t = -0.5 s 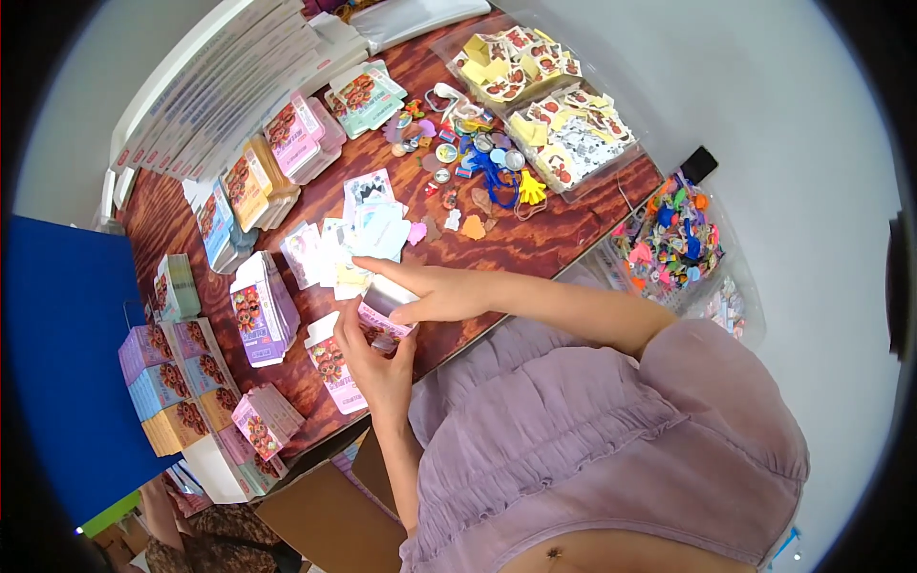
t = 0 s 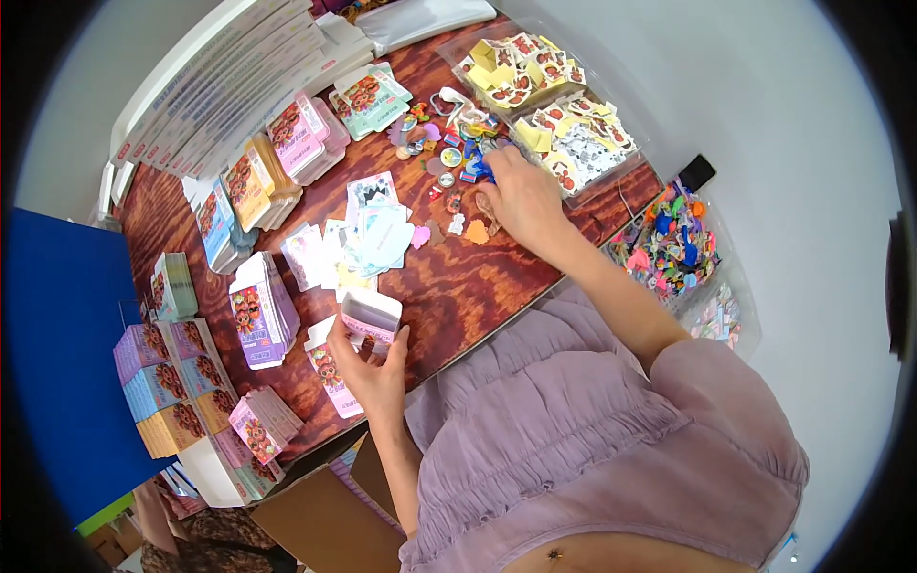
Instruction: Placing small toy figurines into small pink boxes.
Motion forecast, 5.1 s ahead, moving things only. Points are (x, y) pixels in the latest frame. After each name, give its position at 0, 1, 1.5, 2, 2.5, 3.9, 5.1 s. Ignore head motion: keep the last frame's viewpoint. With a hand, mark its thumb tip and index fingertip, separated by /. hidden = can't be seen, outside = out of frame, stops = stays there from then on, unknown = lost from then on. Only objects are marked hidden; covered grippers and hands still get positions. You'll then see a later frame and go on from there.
small open pink box: (371, 317) (394, 314) (390, 316) (401, 308) (405, 310) (404, 301) (412, 307)
small blue plastic toy: (477, 166) (385, 291) (388, 322) (405, 311) (404, 317) hidden hidden
left hand: (404, 330)/(347, 309) (420, 323)/(368, 294) (405, 332)/(357, 298) (421, 324)/(370, 293) (430, 323)/(378, 292) (433, 320)/(380, 286) (442, 329)/(386, 294)
right hand: (476, 193)/(485, 171) (407, 297)/(411, 293) (467, 226)/(469, 228) (526, 173)/(523, 168) (502, 185)/(504, 180) (526, 179)/(515, 168) (588, 149)/(595, 149)

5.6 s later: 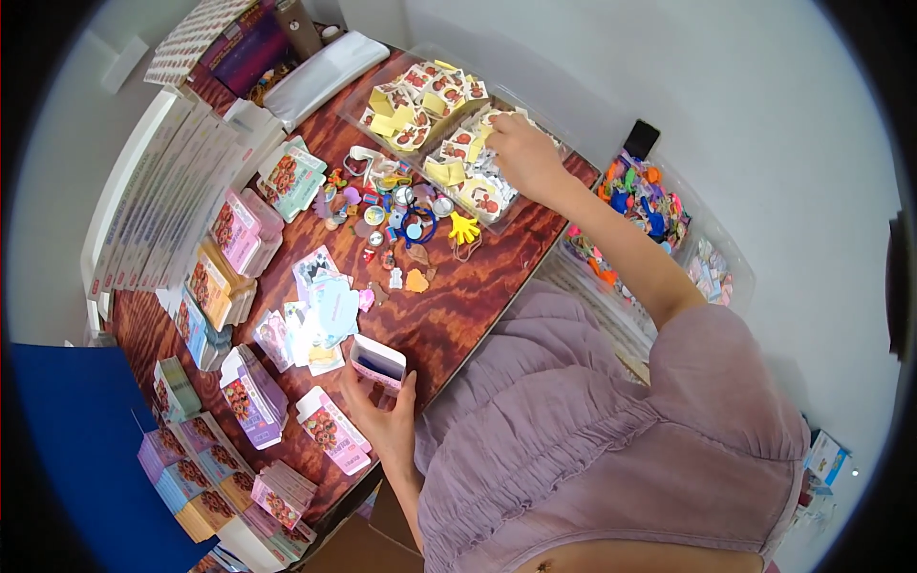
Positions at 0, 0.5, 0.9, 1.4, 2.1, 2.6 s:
small open pink box: (378, 364) (378, 362) (381, 363) (379, 359) (386, 358) (367, 341)
left hand: (411, 376)/(353, 356) (408, 375)/(352, 353) (410, 378)/(355, 354) (410, 373)/(353, 354) (410, 357)/(352, 343) (401, 352)/(337, 346)
right hand: (497, 151)/(498, 150) (509, 147)/(513, 144) (507, 140)/(506, 141) (503, 133)/(503, 139) (390, 345)/(378, 336) (391, 341)/(379, 330)

